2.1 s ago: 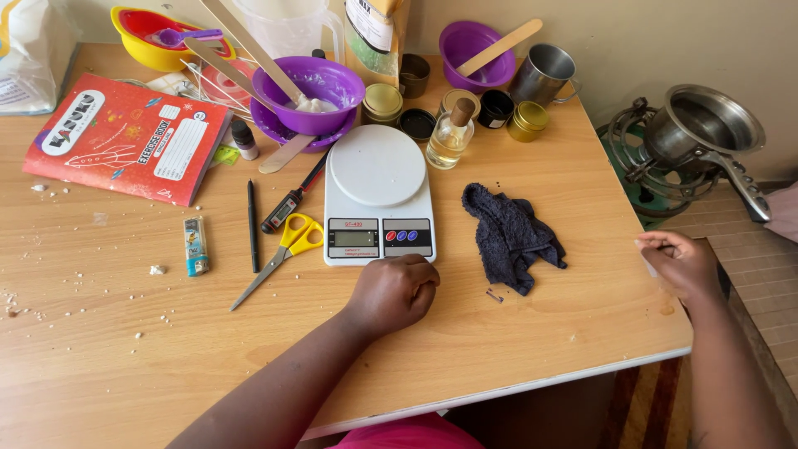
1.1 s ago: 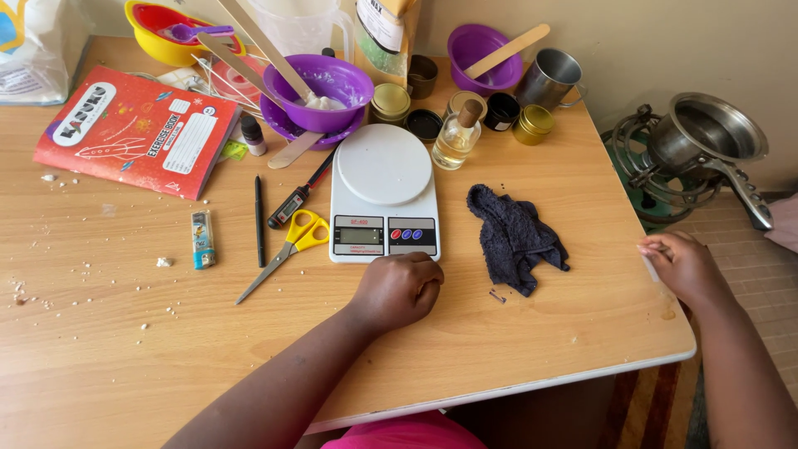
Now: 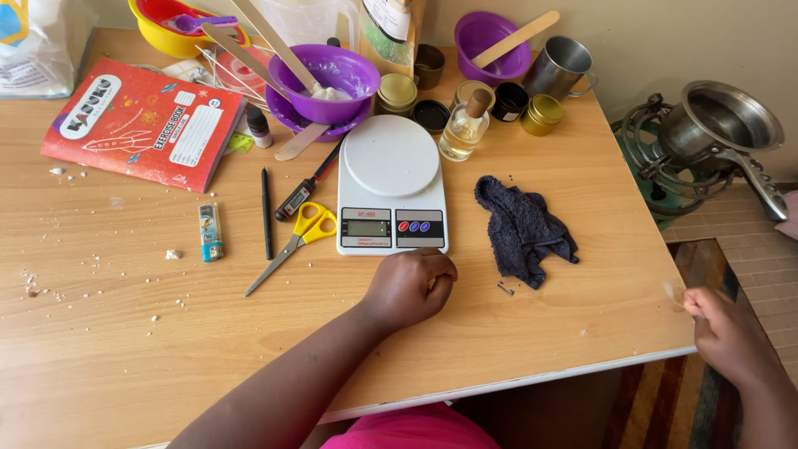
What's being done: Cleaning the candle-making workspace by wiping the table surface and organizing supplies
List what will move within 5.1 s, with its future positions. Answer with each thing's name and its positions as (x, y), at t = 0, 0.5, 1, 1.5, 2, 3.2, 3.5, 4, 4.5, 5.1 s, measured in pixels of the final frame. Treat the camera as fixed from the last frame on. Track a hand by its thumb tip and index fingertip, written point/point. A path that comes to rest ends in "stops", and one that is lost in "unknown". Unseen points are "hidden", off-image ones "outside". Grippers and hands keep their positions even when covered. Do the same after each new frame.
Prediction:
small white wax lump: hidden hidden hidden (441, 237) (435, 241) (450, 236) (438, 238) (438, 236) (441, 243) (299, 228)
left hand: (443, 276)/(454, 280) (460, 250)/(460, 234) (442, 228)/(442, 227) (445, 236)/(440, 232) (445, 235)/(445, 233) (454, 244)/(449, 235) (438, 235)/(441, 237) (438, 242)/(443, 242) (441, 246)/(443, 243) (356, 219)/(362, 211)
right hand: (701, 315)/(690, 320) (460, 249)/(460, 248) (444, 235)/(436, 213) (442, 242)/(446, 236) (440, 241)/(426, 223) (457, 230)/(454, 220) (448, 234)/(448, 228) (442, 243)/(441, 237) (441, 250)/(443, 242) (468, 243)/(457, 219)

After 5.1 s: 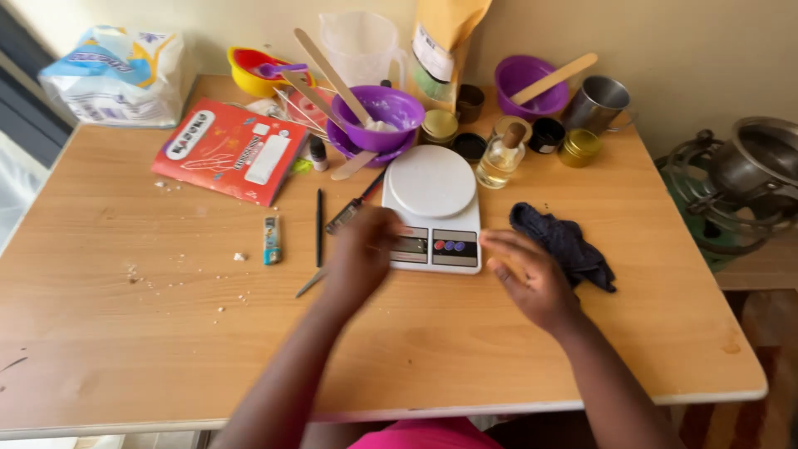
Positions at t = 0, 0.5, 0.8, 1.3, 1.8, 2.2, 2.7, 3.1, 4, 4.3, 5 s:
dark navy cloth: (567, 247) (534, 254) (566, 326) (633, 240) (582, 328) (593, 219) (587, 326) (615, 232) (622, 241) (542, 244) (541, 235)
glass bottle with brown cap: (501, 157) (501, 157) (501, 157) (501, 157) (501, 157) (501, 157) (501, 157) (501, 157) (501, 157) (504, 149) (359, 49)
small white wax lump: (343, 236) (245, 220) (189, 210) stops
left hand: (394, 230)/(399, 224) (193, 200)/(187, 203) (299, 172)/(297, 181) (445, 235)/(423, 263) (443, 249)/(422, 270) (439, 241)/(423, 262) (443, 251)/(421, 273) (449, 254)/(431, 272) (451, 254)/(433, 277) (512, 180)/(484, 141) (377, 24)/(329, 14)
right hand: (495, 257)/(485, 234) (518, 257)/(524, 217) (556, 316)/(553, 277) (621, 224)/(638, 197) (577, 307)/(569, 271) (587, 203)/(589, 176) (584, 309)/(571, 274) (612, 216)/(616, 191) (619, 230)/(625, 204) (537, 238)/(531, 204) (534, 225)/(529, 191)

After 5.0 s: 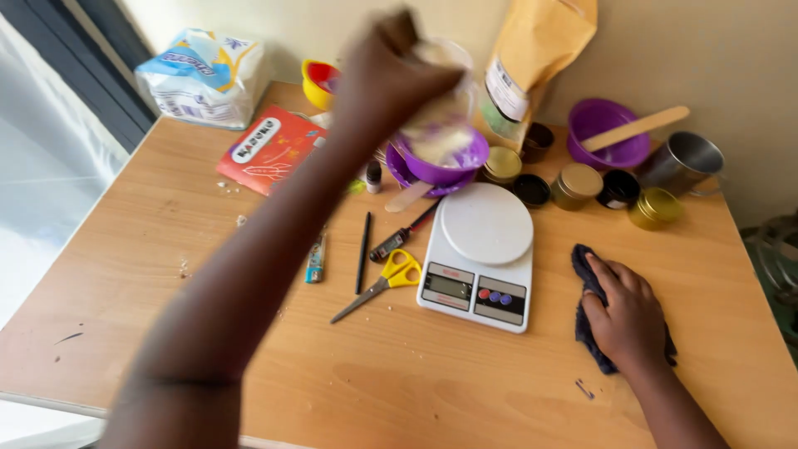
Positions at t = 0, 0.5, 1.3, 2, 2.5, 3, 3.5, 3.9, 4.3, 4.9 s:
dark navy cloth: (596, 306) (589, 306) (581, 292) (639, 299) (636, 386) (556, 298) (737, 359) (586, 289) (668, 427) (561, 312)
glass bottle with brown cap: (434, 94) (266, 66) (281, 78) stops
left hand: (461, 77)/(413, 63) (273, 43)/(245, 28) (292, 49)/(259, 30) (491, 284)/(489, 260) (518, 332)/(520, 293) (515, 332)/(517, 297) (512, 332)/(517, 296) stops
right hand: (590, 294)/(590, 256) (579, 296)/(580, 256) (568, 282)/(569, 242) (638, 289)/(642, 259) (638, 367)/(628, 324) (558, 293)/(554, 255) (743, 339)/(747, 308) (592, 284)/(584, 249) (676, 408)/(664, 358) (568, 309)/(563, 270)

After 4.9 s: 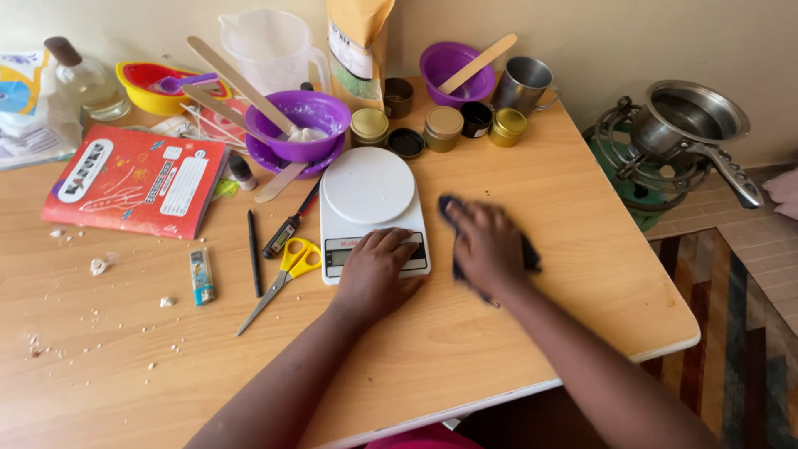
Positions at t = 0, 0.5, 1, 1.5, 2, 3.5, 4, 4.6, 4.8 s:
dark navy cloth: (464, 247) (643, 312) (489, 346) (531, 208) (513, 315) (430, 342) stops
red exercise book: (135, 181) (135, 181) (135, 181) (135, 181) (135, 181) (129, 176) (112, 178) (95, 177) (92, 179)
left hand: (421, 282)/(415, 248) (425, 278)/(417, 243) (426, 276)/(419, 242) (422, 283)/(416, 247) (423, 278)/(416, 246) (207, 205)/(213, 202) (188, 212)/(202, 182) (200, 203)/(215, 186) (205, 205)/(216, 189)
right hand: (465, 242)/(451, 208) (643, 303)/(644, 269) (494, 344)/(475, 298) (528, 196)/(528, 171) (492, 318)/(507, 275) (519, 319)/(509, 306) (515, 325)/(503, 315) stops

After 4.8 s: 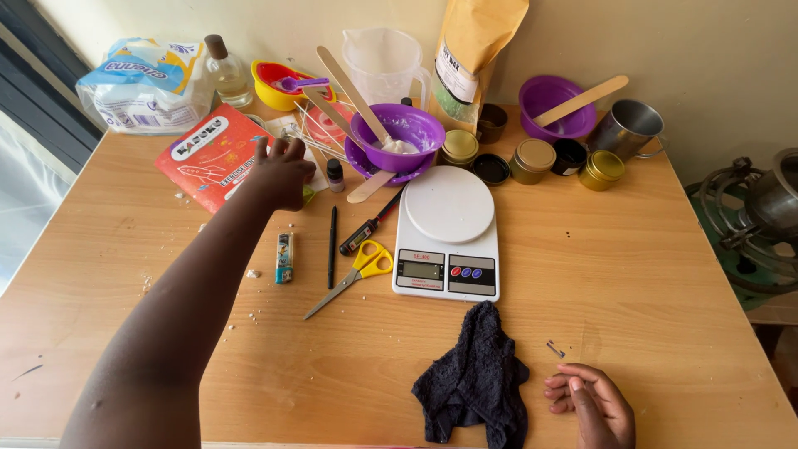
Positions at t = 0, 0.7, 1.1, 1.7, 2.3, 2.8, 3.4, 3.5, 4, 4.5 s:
wide wooden stirring stick: (581, 101) (581, 101) (581, 101) (581, 101) (581, 101) (581, 101) (582, 98) (567, 85) (734, 198) (676, 228)
red exercise book: (214, 155) (235, 173) stops
wooden stirring stick, darker: (330, 114) (330, 114) (331, 115) (331, 129) (329, 156) stops
left hand: (295, 193)/(307, 180) (301, 147)/(308, 138) (320, 103)/(320, 106) (312, 119)/(308, 116) (368, 210)/(345, 177) (422, 276)/(428, 258) (445, 305)/(452, 299) (447, 306)/(454, 302) (502, 312)/(505, 310) (531, 348)/(526, 335)
right hand: (576, 381)/(562, 369) (570, 382)/(556, 372) (572, 383)/(559, 372) (571, 382)/(554, 374) (568, 386)/(552, 376) (612, 224)/(602, 232) (570, 98)/(546, 104) (573, 84)/(559, 91) (746, 189)/(754, 192) (691, 218)/(695, 198)

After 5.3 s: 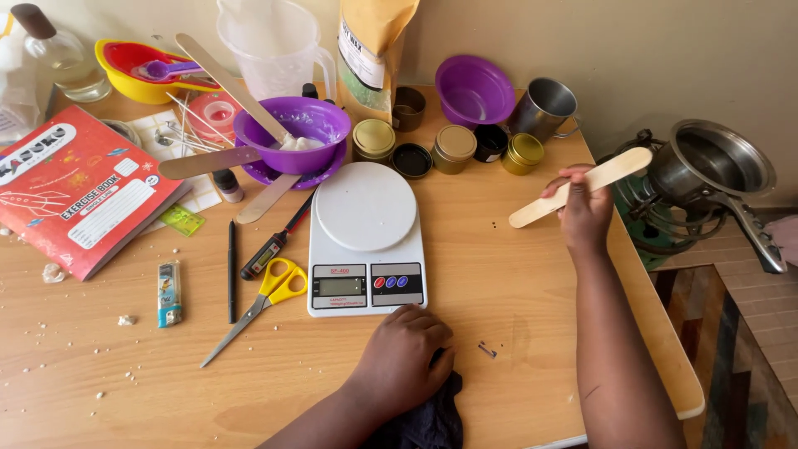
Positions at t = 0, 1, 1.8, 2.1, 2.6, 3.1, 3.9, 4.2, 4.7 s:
wide wooden stirring stick: (581, 187) (567, 186) (660, 161) (622, 161) (611, 167) (747, 222) (742, 323) (679, 297) (585, 198)
right hand: (577, 172)/(563, 173) (570, 171)/(546, 192) (654, 142)/(629, 162) (610, 146)/(589, 168) (608, 152)/(587, 174) (747, 203)/(716, 213) (727, 304)/(686, 320) (659, 275)/(627, 297) (572, 186)/(552, 206)

